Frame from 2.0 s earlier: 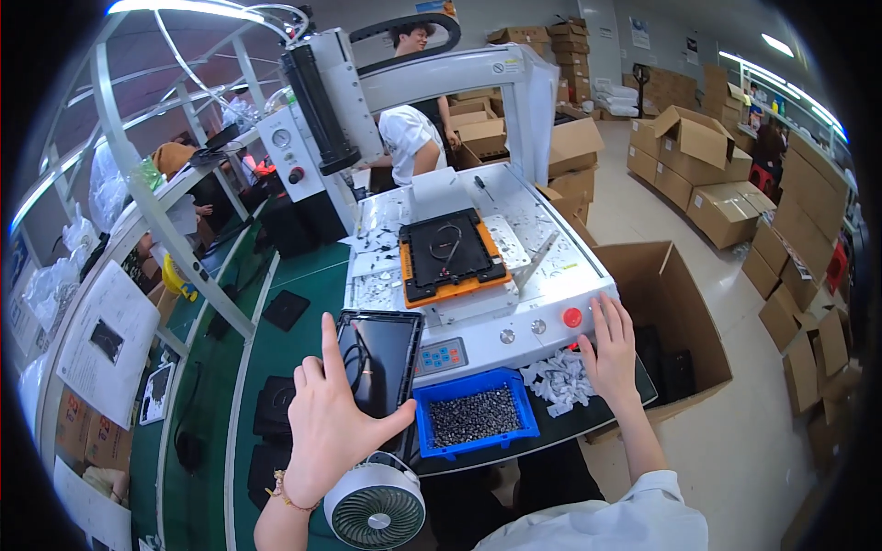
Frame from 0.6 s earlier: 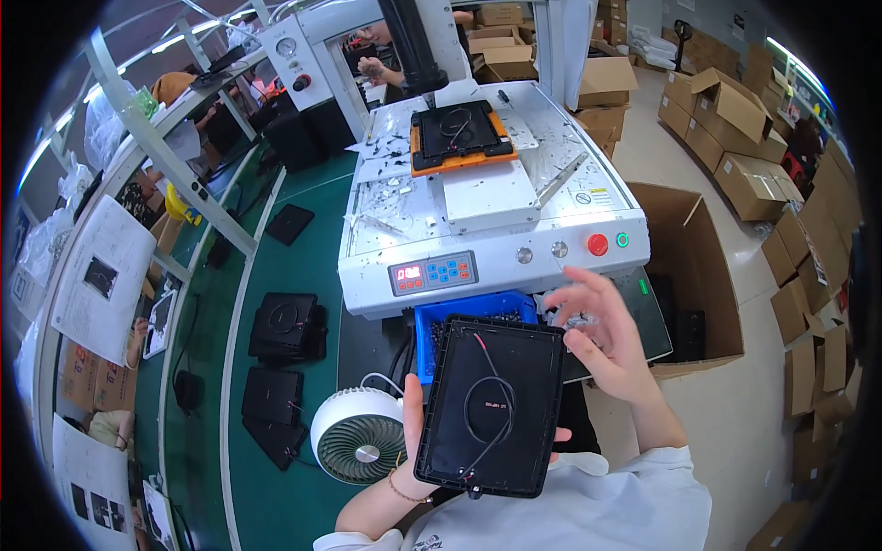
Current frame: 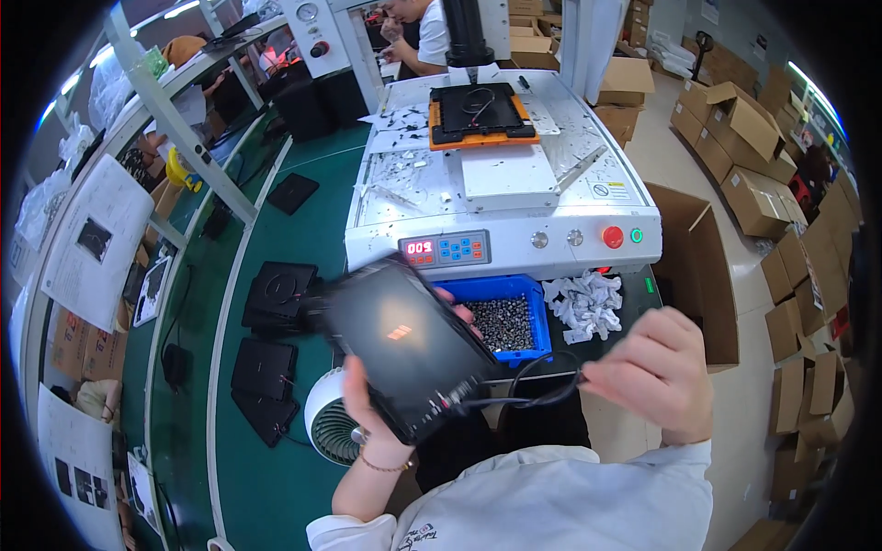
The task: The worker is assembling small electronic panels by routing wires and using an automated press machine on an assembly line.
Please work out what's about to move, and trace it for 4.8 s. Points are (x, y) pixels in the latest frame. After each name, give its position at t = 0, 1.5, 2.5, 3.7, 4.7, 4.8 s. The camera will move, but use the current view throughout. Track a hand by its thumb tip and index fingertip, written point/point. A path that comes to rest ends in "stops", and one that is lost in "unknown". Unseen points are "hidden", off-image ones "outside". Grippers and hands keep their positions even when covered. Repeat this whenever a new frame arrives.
black panel with wire: (402, 344) (407, 361) (410, 382) outside stops
left hand: (344, 354)/(420, 288) (337, 428)/(400, 298) (335, 440)/(384, 337) (316, 407)/(316, 392) (255, 406)/(258, 402) (254, 407)/(248, 400)
right hand: (590, 383)/(601, 377) (482, 426)/(487, 430) (552, 404)/(500, 392) (605, 330)/(567, 356) (233, 404)/(246, 418) (236, 399)/(245, 401)

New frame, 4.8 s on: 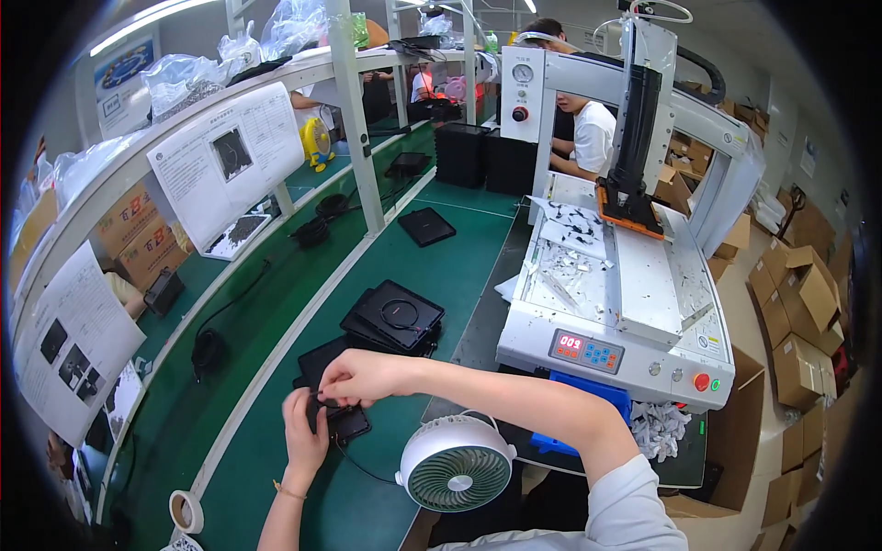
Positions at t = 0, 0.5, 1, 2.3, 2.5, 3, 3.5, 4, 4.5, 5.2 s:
black panel with wire: (325, 364) (325, 364) (325, 364) (325, 364) (349, 383) (352, 352) (436, 376) (525, 388) (538, 417) (554, 423)
left hand: (321, 407)/(320, 398) (324, 406)/(322, 401) (338, 385)/(346, 370) (358, 386)/(347, 370) (355, 379)/(335, 358) (325, 342)/(316, 336) (401, 349)/(394, 344) (477, 375)/(478, 364) (493, 395)/(498, 384) (512, 414)/(502, 383)
right hand: (323, 396)/(328, 401) (372, 352)/(370, 346) (382, 399)/(375, 404) (388, 387)/(396, 375) (386, 384)/(390, 373) (406, 373)/(402, 365) (479, 400)/(482, 373) (515, 434)/(526, 425) (522, 421)/(533, 399) (565, 411)/(561, 384)

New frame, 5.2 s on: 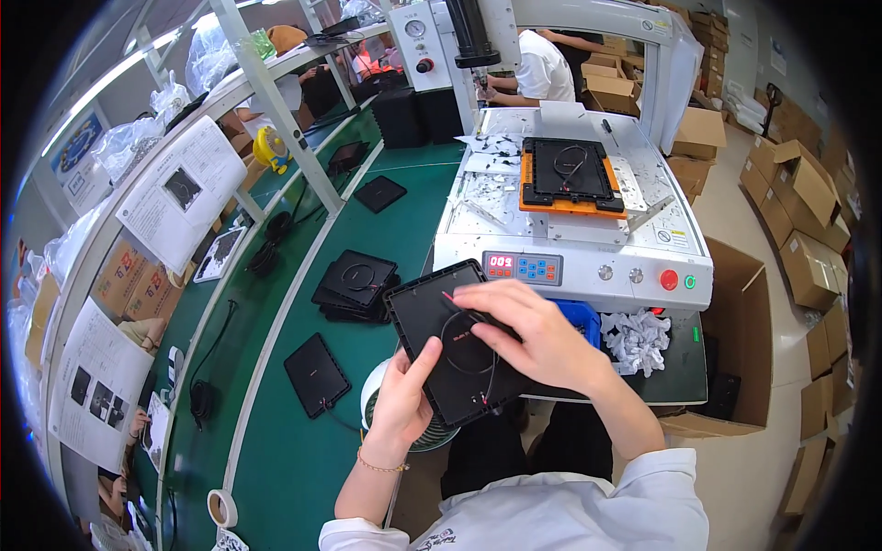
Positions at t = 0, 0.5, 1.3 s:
black panel with wire: (459, 342) (473, 315) (445, 315)
left hand: (438, 342)/(432, 316) (419, 312)/(462, 298) (477, 359)/(460, 318)
right hand: (484, 330)/(469, 302) (556, 358)/(550, 349) (575, 345)/(567, 334)

